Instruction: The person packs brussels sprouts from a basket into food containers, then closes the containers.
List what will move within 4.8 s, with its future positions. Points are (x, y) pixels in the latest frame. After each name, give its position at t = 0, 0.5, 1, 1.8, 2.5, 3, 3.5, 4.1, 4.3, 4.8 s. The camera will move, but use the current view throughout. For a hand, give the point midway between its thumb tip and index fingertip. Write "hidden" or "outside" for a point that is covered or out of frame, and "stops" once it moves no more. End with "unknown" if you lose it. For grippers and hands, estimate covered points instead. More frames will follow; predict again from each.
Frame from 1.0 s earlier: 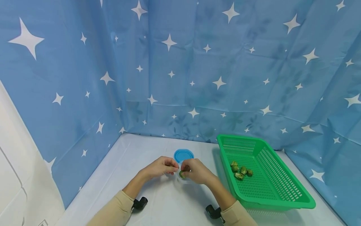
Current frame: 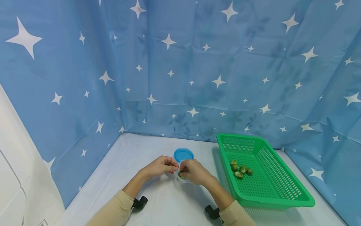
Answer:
right hand: (183, 175) (183, 176) (183, 171) (184, 159) (186, 155) (192, 148) (193, 140) (202, 132) (205, 131) (211, 129)

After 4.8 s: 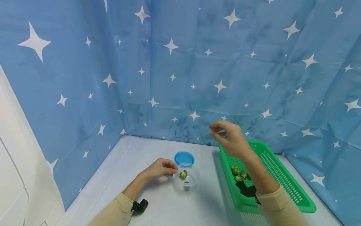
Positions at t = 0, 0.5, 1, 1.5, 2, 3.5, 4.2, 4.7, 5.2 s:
right hand: (213, 133) (218, 131) (227, 133) (232, 140) (234, 145) (236, 155) (237, 162) (237, 166) (238, 167)

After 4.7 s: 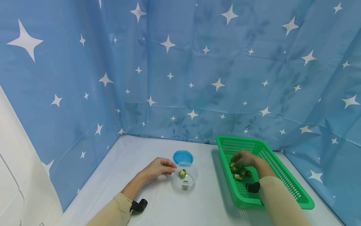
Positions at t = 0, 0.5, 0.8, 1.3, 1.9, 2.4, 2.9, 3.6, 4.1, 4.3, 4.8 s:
small yellow-green brussels sprout: (233, 165) (234, 165) (234, 164) (234, 159) (233, 153) (233, 142) (231, 135) (229, 128) (226, 124) (224, 122) (216, 120)
right hand: (236, 164) (237, 165) (237, 164) (237, 159) (236, 153) (236, 143) (235, 135) (234, 129) (231, 124) (229, 122) (221, 121)

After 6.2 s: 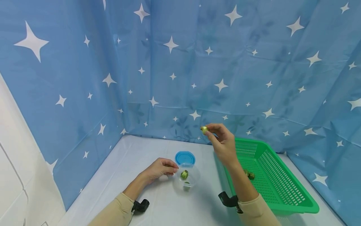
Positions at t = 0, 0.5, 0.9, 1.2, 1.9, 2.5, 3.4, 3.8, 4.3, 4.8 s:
small yellow-green brussels sprout: (204, 129) (198, 137) (196, 140) (194, 142) (185, 150) (183, 156) (183, 162) (183, 166) (182, 169) (182, 172)
right hand: (209, 132) (203, 140) (201, 143) (199, 144) (190, 152) (186, 157) (186, 163) (185, 166) (185, 169) (184, 171)

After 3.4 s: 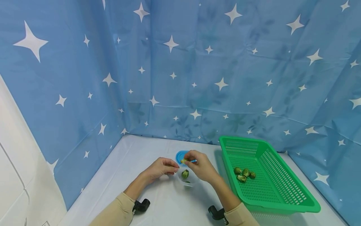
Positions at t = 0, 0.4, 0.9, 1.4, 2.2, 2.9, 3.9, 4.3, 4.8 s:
small yellow-green brussels sprout: (184, 161) (183, 165) (183, 168) (183, 172) (182, 177) stops
right hand: (187, 162) (186, 166) (185, 168) (185, 171) (183, 177) (184, 179) (184, 170) (184, 166) (184, 160)

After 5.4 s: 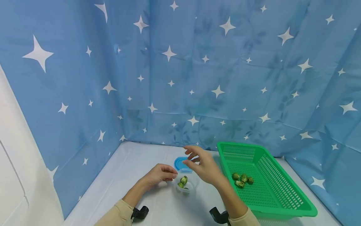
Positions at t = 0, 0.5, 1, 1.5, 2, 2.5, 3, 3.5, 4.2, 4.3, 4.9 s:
right hand: (185, 156) (191, 150) (203, 143) (213, 141) (220, 140) (226, 143) (231, 145) (232, 147) (234, 153) (234, 155) (235, 163)

